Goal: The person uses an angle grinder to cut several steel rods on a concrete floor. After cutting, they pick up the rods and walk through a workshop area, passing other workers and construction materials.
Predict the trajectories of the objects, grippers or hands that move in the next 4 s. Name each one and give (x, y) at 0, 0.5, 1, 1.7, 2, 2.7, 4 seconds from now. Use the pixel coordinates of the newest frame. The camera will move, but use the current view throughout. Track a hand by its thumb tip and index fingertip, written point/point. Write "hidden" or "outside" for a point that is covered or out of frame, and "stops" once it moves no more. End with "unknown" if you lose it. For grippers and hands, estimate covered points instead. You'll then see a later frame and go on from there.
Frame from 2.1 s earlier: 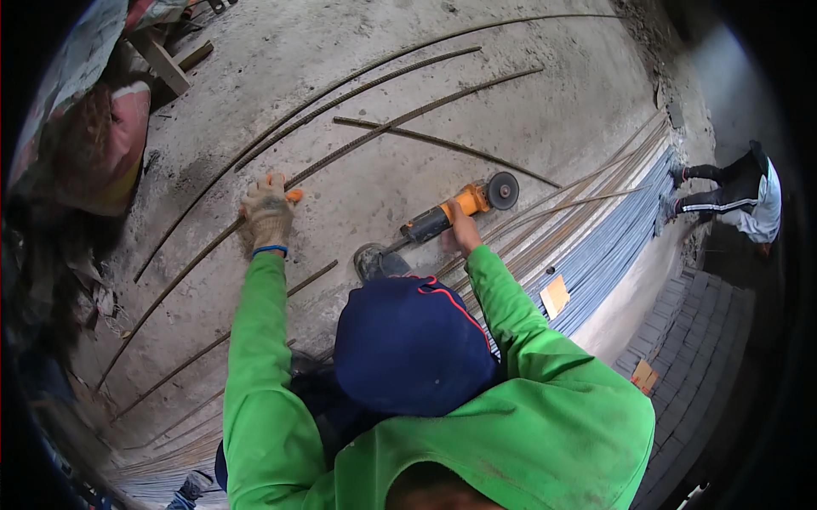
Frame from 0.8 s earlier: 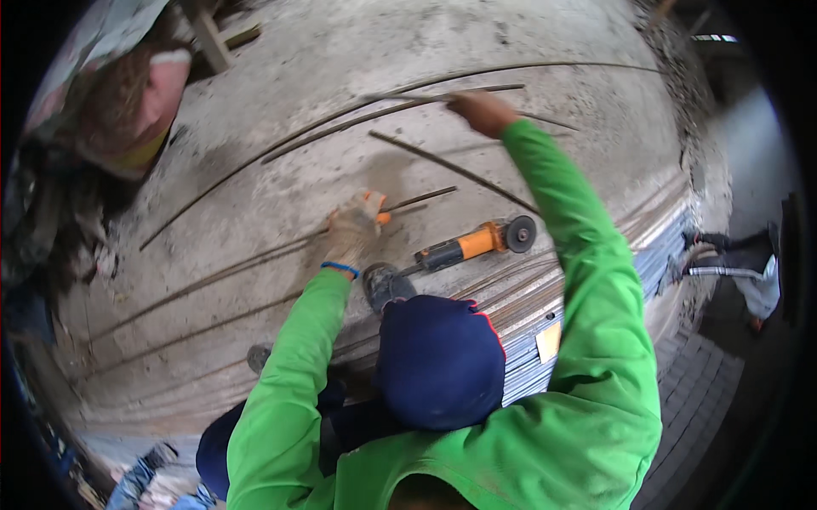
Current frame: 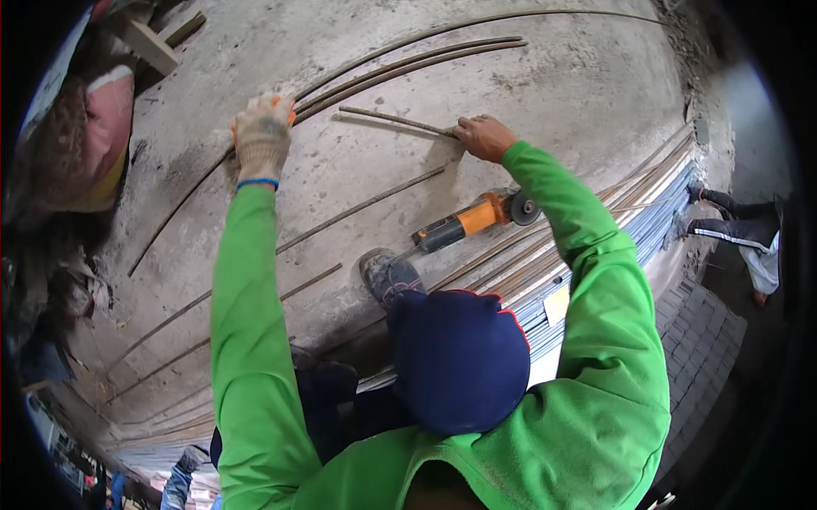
long ribbed steel rod: (281, 247) (281, 247) (216, 291) (229, 280) (225, 283) (230, 281) (268, 218)
short ribbed steel rod: (453, 134) (358, 186) (298, 264) (314, 243) (314, 250) (322, 241) (432, 131)
short ribbed steel rod: (406, 69) (371, 79) stops
left hand: (289, 112)/(285, 100) (222, 211)/(220, 196) (253, 250)/(247, 242) (221, 285)/(211, 269) (220, 284)/(214, 269) (229, 278)/(223, 268) (243, 237)/(233, 229)
right hand: (464, 140)/(456, 131) (315, 203)/(316, 195) (407, 150)/(401, 144) (332, 207)/(324, 201) (361, 196)/(356, 188) (369, 200)/(364, 185) (446, 114)/(440, 111)

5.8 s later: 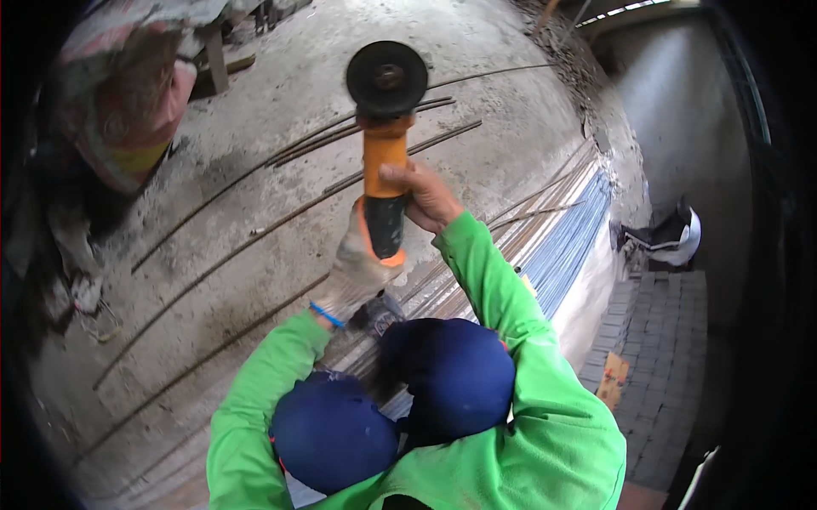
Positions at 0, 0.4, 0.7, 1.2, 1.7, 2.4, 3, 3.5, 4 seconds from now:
orange angle grinder: (386, 159) (366, 201) (381, 221) (366, 203) (362, 205) (363, 206) (363, 206) (362, 206) (404, 230)
long ribbed steel rod: (262, 233) (262, 233) (262, 233) (237, 247) (240, 246) (240, 246) (238, 246) (237, 247) (250, 234)
left hand: (401, 252)/(373, 198) (359, 273)/(340, 235) (372, 284)/(355, 252) (219, 259)/(211, 248) (220, 257)/(210, 250) (215, 262)/(209, 249) (217, 260)/(209, 250) (218, 263)/(211, 254) (265, 231)/(256, 218)
right hand: (383, 169)/(373, 164) (356, 196)/(351, 200) (370, 218)/(368, 221) (360, 221)/(371, 210) (355, 223)/(366, 214) (357, 223)/(367, 212) (358, 225)/(365, 214) (356, 226)/(365, 216) (396, 238)/(393, 238)

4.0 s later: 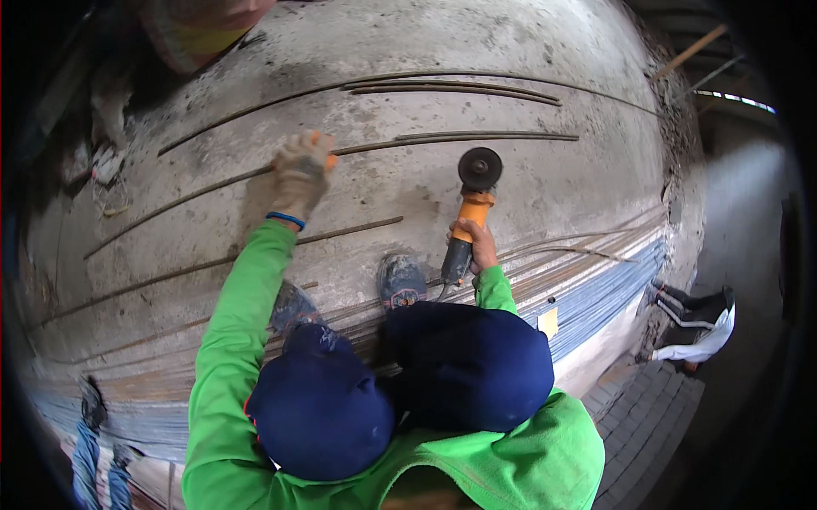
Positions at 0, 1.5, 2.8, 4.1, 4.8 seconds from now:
orange angle grinder: (471, 217) (477, 217) (491, 238) stops
long ribbed steel rod: (309, 157) (405, 144) (362, 149) (347, 142) (325, 140)
short ribbed steel rod: (490, 131) (490, 131) (490, 131) (396, 143) (379, 145)
left hand: (326, 160)/(322, 143) (421, 248)/(418, 221) (342, 148)/(337, 142) (338, 145)/(340, 135) (317, 138)/(320, 130)
right hand: (461, 222)/(457, 220) (470, 208)/(453, 206) (485, 229)/(494, 242) (347, 193)/(356, 207) (440, 260)/(446, 262)

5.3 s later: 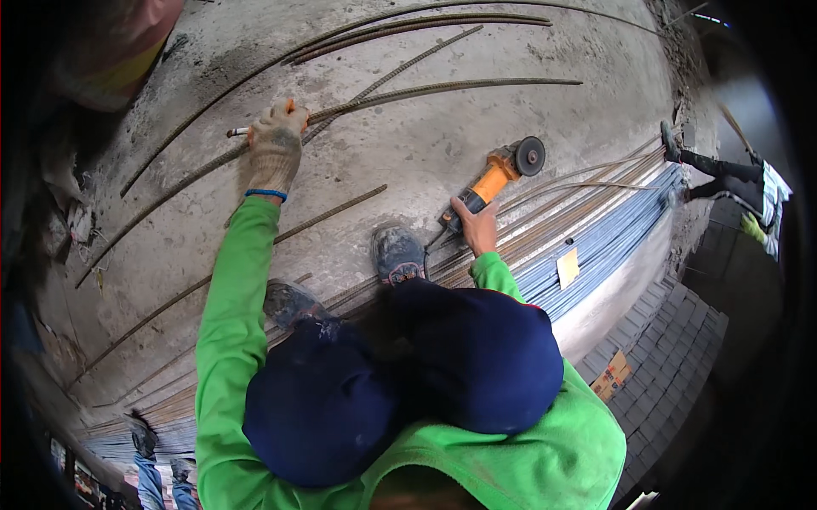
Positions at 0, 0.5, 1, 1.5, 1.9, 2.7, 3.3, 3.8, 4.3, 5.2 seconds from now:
orange angle grinder: (489, 186) (489, 187) (491, 185) (490, 184) (490, 185) (497, 184) (412, 93) (391, 132) (405, 133) (394, 142)
long ribbed steel rod: (304, 120) (313, 116) (319, 117) (294, 115) (281, 119) (274, 123) stops
left hand: (300, 120)/(301, 111) (326, 116)/(324, 105) (328, 116)/(330, 102) (292, 120)/(291, 108) (274, 126)/(267, 109) (294, 162)/(284, 150) (425, 214)/(383, 158) (383, 226)/(359, 184) (214, 152)/(211, 145) (226, 157)/(223, 147)
right hand: (457, 199)/(484, 207) (461, 189)/(466, 196) (466, 186)/(468, 190) (463, 186)/(469, 188) (465, 186)/(471, 188) (473, 190)/(480, 191) (423, 126)/(394, 124) (396, 136)/(382, 143) (396, 156)/(408, 146) (383, 162)/(395, 156)

